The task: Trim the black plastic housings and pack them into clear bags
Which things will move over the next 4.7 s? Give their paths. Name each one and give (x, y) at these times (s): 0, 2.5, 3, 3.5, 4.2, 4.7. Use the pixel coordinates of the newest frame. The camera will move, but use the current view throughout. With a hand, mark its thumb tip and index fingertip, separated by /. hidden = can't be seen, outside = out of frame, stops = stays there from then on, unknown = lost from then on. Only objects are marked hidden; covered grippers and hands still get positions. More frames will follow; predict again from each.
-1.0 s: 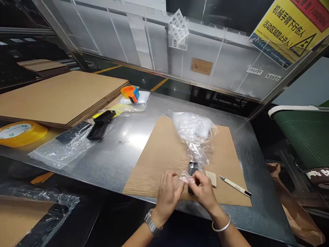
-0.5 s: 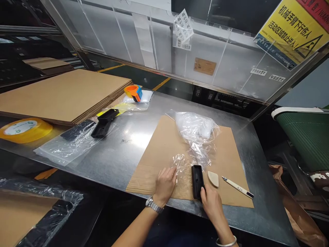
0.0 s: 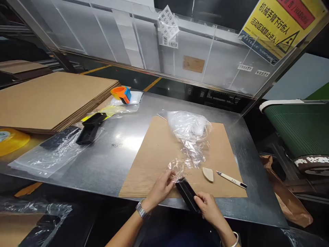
black plastic housing: hidden outside outside (240, 158) (189, 199) (187, 202)
right hand: (194, 196)/(197, 208) outside outside (268, 172)/(247, 157) (222, 176)/(218, 172) (218, 178)/(216, 170)

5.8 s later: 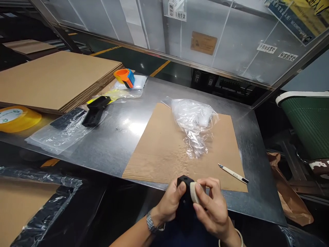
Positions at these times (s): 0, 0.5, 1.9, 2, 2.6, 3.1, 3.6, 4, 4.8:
black plastic housing: (185, 195) (180, 194) (182, 214) (182, 214) (181, 186) (181, 184) (183, 182) (181, 188) (187, 209)
beige sponge wedge: (194, 192) (185, 203) (191, 184) (193, 183) (181, 194) (178, 204) (179, 196) (205, 166) (208, 168)
left hand: (183, 182)/(187, 188) (183, 170)/(192, 177) (184, 184)/(193, 187) (185, 184)/(195, 188) (184, 181)/(189, 172) (186, 186)/(186, 182) (187, 183)/(185, 172) (178, 192)/(178, 175) (185, 217)/(188, 187)
right hand: (199, 207)/(197, 189) (194, 213)/(187, 195) (198, 195)/(188, 183) (199, 193)/(190, 180) (188, 205)/(178, 187) (184, 213)/(174, 196) (183, 208)/(176, 198) (206, 171)/(204, 162) (200, 199)/(197, 195)

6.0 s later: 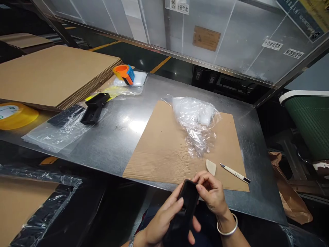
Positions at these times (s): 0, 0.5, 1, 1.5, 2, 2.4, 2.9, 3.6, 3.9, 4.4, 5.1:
black plastic housing: (183, 211) (182, 219) (182, 221) (182, 221) (176, 199) (174, 182) (173, 179) (164, 180) (163, 182) stops
cream utility knife: (235, 173) (235, 173) (235, 173) (235, 173) (235, 173) (231, 171) (214, 182) (191, 203) (188, 207) stops
left hand: (184, 196)/(187, 180) (184, 196)/(192, 186) (185, 197)/(192, 187) (184, 197)/(192, 188) (176, 180)/(189, 190) (169, 166)/(184, 170) (166, 165)/(182, 167) (155, 169)/(172, 169) (152, 170)/(169, 168) (150, 172)/(168, 169) (151, 172)/(170, 171)
right hand: (197, 186)/(198, 187) (189, 192)/(183, 184) (190, 193)/(184, 187) (191, 192)/(185, 189) (217, 165)/(211, 162) (230, 171)/(230, 169) (217, 187)/(212, 180) (198, 211)/(192, 193) (194, 215)/(189, 197) stops

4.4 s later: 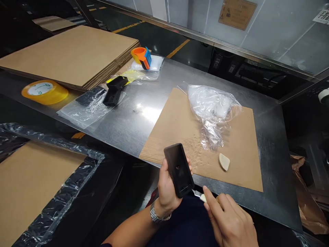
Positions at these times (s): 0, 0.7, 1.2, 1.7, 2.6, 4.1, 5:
black plastic housing: (178, 170) (179, 171) (180, 172) (183, 171) (189, 173) hidden (177, 166)
cream utility knife: (204, 198) (204, 200) (205, 199) (222, 200) (209, 201) (213, 186) (203, 194)
left hand: (168, 157)/(185, 157) (169, 158)/(187, 159) (171, 158)/(188, 160) (176, 157)/(192, 162) (183, 157)/(199, 164) unknown
right hand: (209, 205)/(205, 187) (209, 206)/(205, 188) (210, 206)/(205, 188) (213, 200)/(209, 182) (214, 200)/(220, 212) (204, 185)/(204, 192) (207, 196)/(209, 207)

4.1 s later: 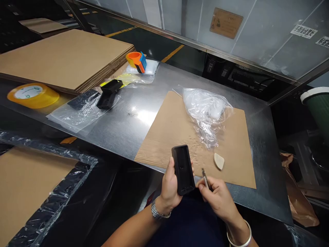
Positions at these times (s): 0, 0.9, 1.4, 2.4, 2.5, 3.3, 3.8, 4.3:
black plastic housing: hidden (173, 165) (171, 169) (160, 168) (159, 168) (163, 169) (170, 162) (182, 164)
cream utility knife: (207, 183) (198, 191) (196, 191) (188, 192) (188, 192) (191, 194) (202, 184) (241, 162)
right hand: (199, 184)/(200, 191) (201, 193)/(204, 204) (200, 194)/(204, 205) (192, 204)/(191, 183) (192, 204)/(191, 184) (201, 205)/(194, 187) (205, 196)/(203, 177) (241, 165)/(242, 162)

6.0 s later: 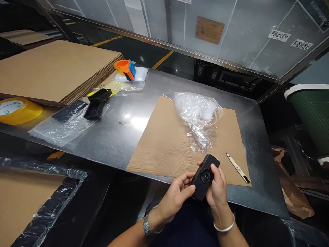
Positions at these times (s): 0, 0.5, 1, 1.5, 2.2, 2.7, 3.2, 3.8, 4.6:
black plastic housing: (205, 178) (204, 184) (206, 185) (205, 185) (206, 187) (205, 188) (205, 190) (207, 189) hidden
left hand: (198, 185)/(202, 175) (198, 187)/(206, 181) (198, 199)/(208, 184) (198, 202)/(209, 186) (199, 203)/(210, 188) (203, 198)/(212, 190) (204, 196)/(212, 190) (203, 195)/(206, 185) (193, 193)/(195, 179)
right hand: (212, 164)/(206, 160) (210, 165)/(210, 159) (209, 165)/(211, 162) (208, 166)/(210, 164) (208, 168)/(210, 165) (208, 168)/(210, 166) (207, 170)/(210, 167) (211, 170)/(211, 166) unknown

